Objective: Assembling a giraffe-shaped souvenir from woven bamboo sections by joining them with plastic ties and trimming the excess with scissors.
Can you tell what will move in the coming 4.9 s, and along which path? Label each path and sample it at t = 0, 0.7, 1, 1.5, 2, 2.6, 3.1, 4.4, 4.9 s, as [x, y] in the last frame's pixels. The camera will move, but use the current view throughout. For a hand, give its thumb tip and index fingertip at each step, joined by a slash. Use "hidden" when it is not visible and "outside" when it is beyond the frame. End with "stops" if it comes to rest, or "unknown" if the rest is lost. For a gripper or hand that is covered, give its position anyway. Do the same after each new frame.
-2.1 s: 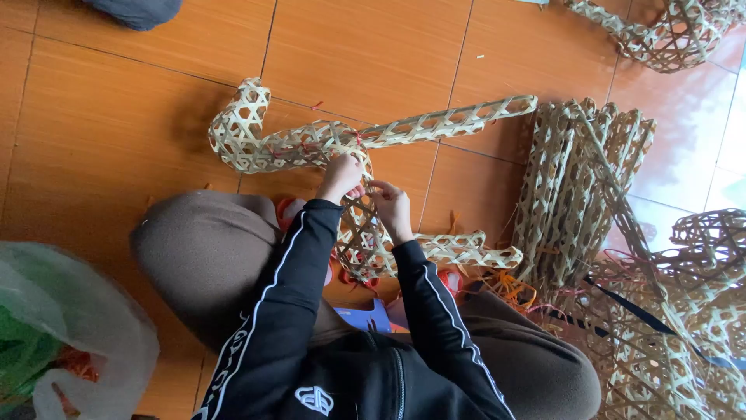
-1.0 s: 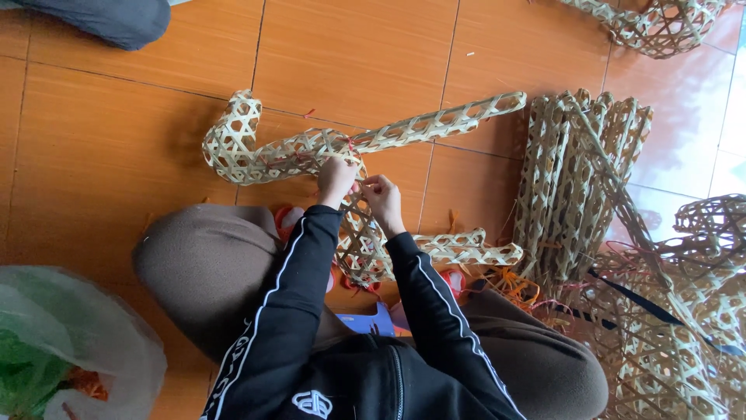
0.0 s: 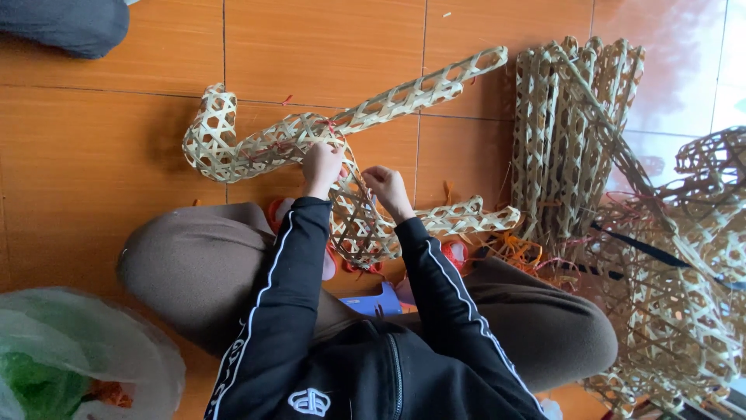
left hand: [339, 154]/[344, 172] [349, 179]/[350, 183] [346, 176]/[347, 180] [352, 176]/[354, 178] [351, 179]/[351, 182] [349, 177]/[348, 182] [347, 178]/[346, 186] [350, 178]/[354, 182] [355, 174]/[356, 182]
right hand: [363, 177]/[363, 173] [352, 177]/[356, 176] [353, 175]/[356, 177] [356, 173]/[357, 176] [353, 172]/[355, 176] [351, 174]/[353, 176] [355, 181]/[354, 180] [351, 154]/[352, 154] [346, 148]/[349, 146]

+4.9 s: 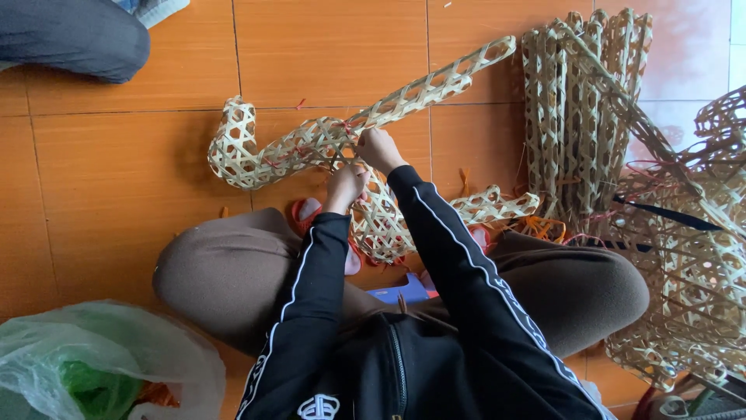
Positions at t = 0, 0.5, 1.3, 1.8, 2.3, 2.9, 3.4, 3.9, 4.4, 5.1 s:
woven bamboo giraffe: [340, 149] [343, 149] [368, 170] [378, 171] [392, 185] [455, 137] [485, 87] [463, 68] [460, 65] [462, 72]
left hand: [367, 175]/[368, 183] [368, 174]/[369, 186] [366, 134]/[359, 120] [375, 132]/[366, 117] [311, 130]/[300, 117] [399, 170]/[414, 148] [400, 137]/[387, 132] [409, 149]/[390, 128] [409, 135]/[396, 133] [413, 150]/[403, 128]
right hand: [358, 150]/[360, 148] [357, 156]/[364, 152] [386, 259]/[404, 208] [414, 278]/[416, 226] [494, 219]/[500, 198] [581, 202]/[597, 176] [498, 193]/[509, 174] [467, 167]/[480, 161] [472, 161]/[475, 162] [483, 155]/[491, 155]

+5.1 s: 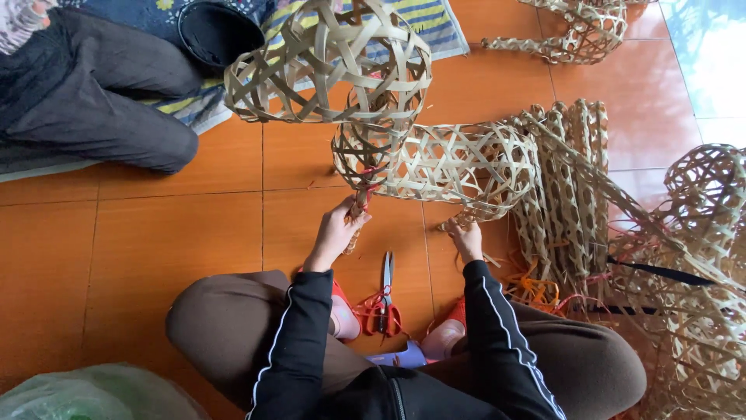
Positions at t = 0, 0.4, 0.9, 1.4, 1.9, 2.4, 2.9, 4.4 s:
woven bamboo giraffe: [396, 154] [396, 143] [410, 159] stops
red plastic tie strip: [371, 307] [371, 307] [371, 307] [381, 287] [380, 237] [412, 232] [426, 225] [438, 207]
left hand: [371, 217]/[362, 201] [370, 216]/[351, 182] [306, 257]/[299, 232] [331, 262]/[325, 233] [373, 250]/[382, 212] [404, 228]/[401, 193] [382, 218]/[391, 236] [419, 165]/[408, 159]
right hand: [450, 218]/[458, 217] [434, 246]/[442, 242] [406, 276]/[408, 277] [380, 266]/[386, 269] [376, 239]/[380, 236] [418, 220]/[418, 223] [444, 227]/[439, 232] [436, 208]/[437, 202]

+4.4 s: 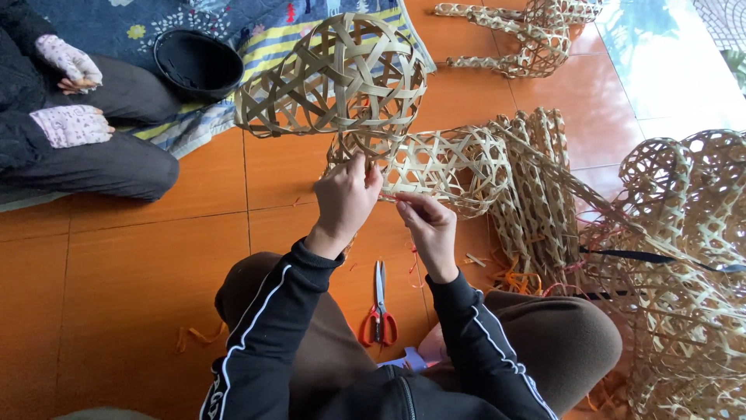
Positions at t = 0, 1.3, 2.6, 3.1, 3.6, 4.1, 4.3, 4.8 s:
woven bamboo giraffe: [394, 149] [396, 147] [395, 146] [383, 142] [375, 140] [374, 138] [373, 137] [366, 145]
red plastic tie strip: [394, 199] [368, 189] [371, 185] [360, 176] [367, 178] [361, 187] stops
left hand: [376, 163]/[365, 159] [348, 169]/[362, 159] [356, 161]/[352, 177] [328, 175]/[337, 170] [357, 188]/[365, 192] [352, 187]/[359, 187] [361, 188]/[361, 185] [352, 188]/[355, 188]
right hand: [397, 204]/[397, 198] [385, 181]/[375, 167] [378, 187]/[373, 168] [379, 183]/[380, 179] [375, 180]/[378, 178] [372, 188]/[375, 197] [364, 203]/[361, 207] [369, 183]/[365, 183]

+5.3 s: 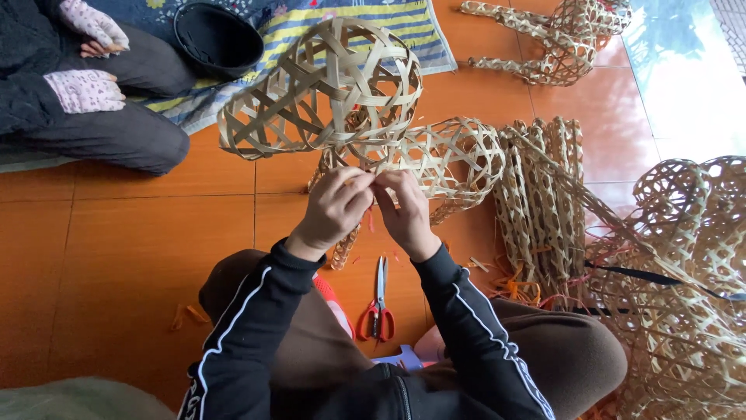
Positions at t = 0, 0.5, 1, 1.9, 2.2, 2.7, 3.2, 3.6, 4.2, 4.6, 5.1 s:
woven bamboo giraffe: [388, 147] [387, 147] [389, 146] [389, 135] [386, 131] [392, 138] [395, 142] [392, 139] stops
red plastic tie strip: [373, 181] [370, 187] [360, 175] [369, 190] [376, 228] [367, 196] [381, 182] [367, 183] [370, 169] [367, 162] [367, 176]
left hand: [372, 181]/[371, 195] [369, 187]/[367, 171] [350, 169]/[345, 174] [360, 171]/[363, 186] [366, 164]/[363, 169] [365, 173]/[364, 182] [376, 176]/[376, 174] [369, 174]/[371, 175] [365, 162]/[367, 155] [361, 165]/[354, 147] [372, 174]/[366, 166]
right hand: [375, 182]/[373, 177] [376, 183]/[372, 179] [398, 165]/[399, 178] [382, 179]/[379, 184] [389, 176]/[378, 171] [383, 178]/[388, 184] [372, 192]/[376, 190] [394, 185]/[369, 164] [372, 174]/[365, 174] [370, 168]/[364, 163] [373, 165]/[367, 163]

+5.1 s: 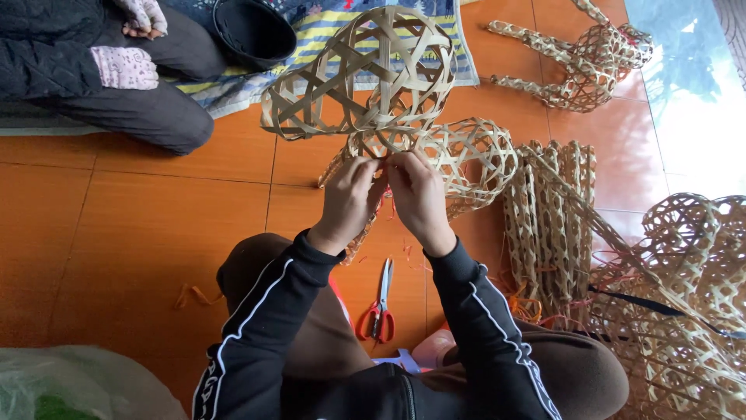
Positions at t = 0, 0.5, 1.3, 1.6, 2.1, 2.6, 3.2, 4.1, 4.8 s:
red-handled scissors: [381, 303] [381, 303] [381, 303] [381, 303] [379, 291] [371, 297] [380, 291] [412, 224] [396, 189]
red plastic tie strip: [385, 175] [383, 172] [389, 163] [385, 163] [371, 159] [369, 162] [370, 162] [374, 160] [370, 164]
left hand: [389, 174]/[385, 166] [389, 167]/[382, 165] [380, 172]/[377, 178] [386, 167]/[380, 168] [369, 163]/[367, 164] [362, 165]/[361, 165] [362, 171]/[365, 165] [362, 159]/[368, 174] [359, 160]/[366, 173]
right hand: [392, 166]/[387, 162] [393, 167]/[387, 162] [408, 146]/[403, 145] [373, 210]/[365, 205] [362, 299]/[363, 292] [367, 315]/[374, 310] [377, 302]/[384, 300] [413, 247]/[404, 235] [402, 202]/[386, 205]

